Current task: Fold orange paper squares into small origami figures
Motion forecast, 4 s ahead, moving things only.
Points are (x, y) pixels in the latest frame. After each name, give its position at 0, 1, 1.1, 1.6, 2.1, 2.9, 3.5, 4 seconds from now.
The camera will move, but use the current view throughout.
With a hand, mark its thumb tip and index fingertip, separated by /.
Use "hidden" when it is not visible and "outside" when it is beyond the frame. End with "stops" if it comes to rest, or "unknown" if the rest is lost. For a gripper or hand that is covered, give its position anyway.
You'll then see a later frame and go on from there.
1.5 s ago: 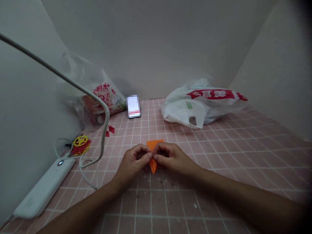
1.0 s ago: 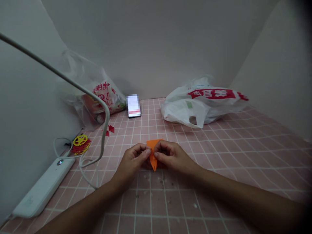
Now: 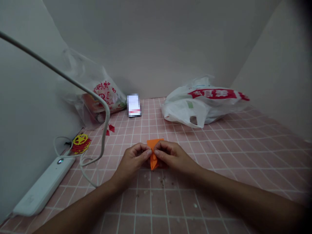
small folded orange origami paper: (154, 160) (153, 161) (154, 162) (154, 161) (153, 162) (152, 158) (152, 158) (153, 150)
left hand: (154, 151)/(151, 154) (155, 153)/(152, 156) (153, 150)/(152, 155) (155, 151)/(153, 155) (152, 151)/(150, 156) (147, 151)/(148, 147) (149, 151)/(150, 153) (145, 148)/(144, 147)
right hand: (153, 152)/(156, 158) (153, 152)/(156, 160) (152, 152)/(156, 160) (153, 152)/(155, 160) (152, 154)/(155, 160) (153, 157)/(155, 156) (154, 155)/(157, 160) (158, 145)/(157, 145)

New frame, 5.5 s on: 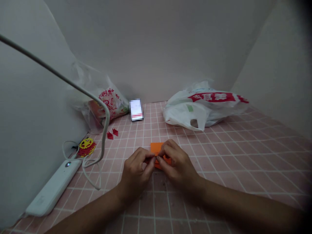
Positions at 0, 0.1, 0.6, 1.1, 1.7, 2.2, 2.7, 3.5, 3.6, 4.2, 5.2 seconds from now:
small folded orange origami paper: (157, 160) (158, 160) (154, 152) (153, 154) (152, 148) (153, 151) (156, 153) (154, 150) (155, 151) (152, 150) (153, 156)
left hand: (153, 158)/(155, 160) (152, 158)/(155, 162) (151, 150)/(149, 150) (151, 149)/(147, 148) (147, 152)/(144, 139) (152, 156)/(152, 155) (150, 156)/(156, 156) (155, 156)/(153, 150) (154, 155)/(151, 152) (152, 154)/(148, 153) (151, 158)/(150, 156)
right hand: (160, 156)/(163, 162) (160, 157)/(163, 164) (159, 149)/(155, 144) (155, 156)/(157, 157) (159, 153)/(157, 156) (155, 152)/(153, 152) (155, 152)/(159, 156) (154, 151)/(159, 157) (155, 151)/(160, 156) (154, 156)/(155, 154) (158, 158)/(157, 158)

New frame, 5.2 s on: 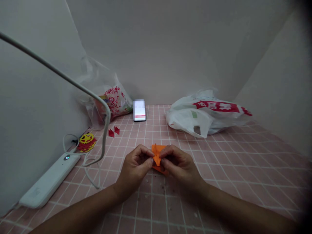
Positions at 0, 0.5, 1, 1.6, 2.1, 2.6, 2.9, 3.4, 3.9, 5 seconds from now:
left hand: (154, 159)/(152, 158) (156, 157)/(151, 155) (159, 157)/(156, 160) (160, 159)/(155, 165) (158, 157)/(156, 168) (151, 158)/(157, 158) (148, 162)/(156, 161) (149, 155)/(152, 159) (155, 153)/(154, 162) (154, 150)/(152, 160)
right hand: (161, 161)/(161, 160) (161, 160)/(160, 161) (160, 152)/(163, 157) (165, 146)/(166, 156) (162, 153)/(162, 164) (165, 158)/(161, 161) (170, 159)/(164, 158) (159, 150)/(166, 164) (160, 148)/(163, 158) (157, 153)/(160, 163)

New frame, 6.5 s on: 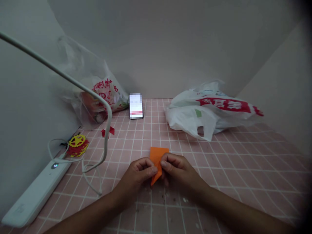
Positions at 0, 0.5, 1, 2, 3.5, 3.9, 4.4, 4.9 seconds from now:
small folded orange origami paper: (157, 173) (157, 174) (161, 168) (159, 166) (157, 161) (157, 163) (158, 165) (158, 166)
left hand: (158, 168)/(152, 174) (158, 170)/(153, 174) (162, 172)/(155, 179) (156, 165)/(150, 172) (157, 165)/(151, 160) (157, 166)/(151, 164) (158, 167)/(154, 164) (159, 167)/(155, 164)

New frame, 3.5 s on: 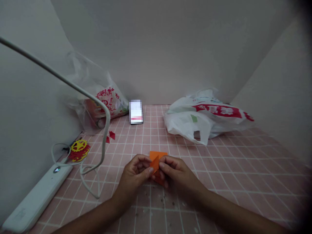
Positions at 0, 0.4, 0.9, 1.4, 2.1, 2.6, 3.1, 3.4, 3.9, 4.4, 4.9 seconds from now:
small folded orange origami paper: (156, 164) (156, 166) (156, 167) (156, 169) (157, 170) (156, 170) (156, 173) (156, 173) (155, 171) (155, 169) (157, 170)
left hand: (156, 168)/(150, 163) (156, 168)/(150, 167) (157, 169)/(153, 167) (158, 170)/(154, 167) (158, 172)/(154, 168) (156, 171)/(155, 167) (154, 169)/(153, 167) (154, 170)/(152, 172) (154, 166)/(151, 167) (159, 175)/(155, 170) (156, 168)/(156, 167)
right hand: (158, 161)/(160, 172) (157, 163)/(160, 173) (158, 161)/(160, 170) (158, 161)/(159, 171) (158, 164)/(159, 171) (158, 171)/(160, 174) (157, 174)/(157, 179) (157, 174)/(158, 180) (156, 168)/(159, 174) (158, 172)/(159, 179) (158, 166)/(162, 171)

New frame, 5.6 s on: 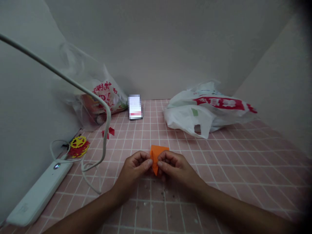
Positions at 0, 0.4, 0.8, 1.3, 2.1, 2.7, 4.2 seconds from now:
small folded orange origami paper: (155, 163) (157, 170) (155, 171) (156, 164) stops
left hand: (153, 160)/(151, 163) (150, 169)/(154, 171) (152, 169)/(155, 171) (155, 165)/(151, 170) (155, 169)/(153, 173) (150, 172)/(153, 175) (151, 164)/(150, 164)
right hand: (156, 162)/(160, 166) (162, 166)/(158, 168) (161, 170)/(155, 173) (157, 161)/(160, 168) (156, 162)/(163, 164) (152, 173)/(154, 168) (156, 164)/(159, 167)

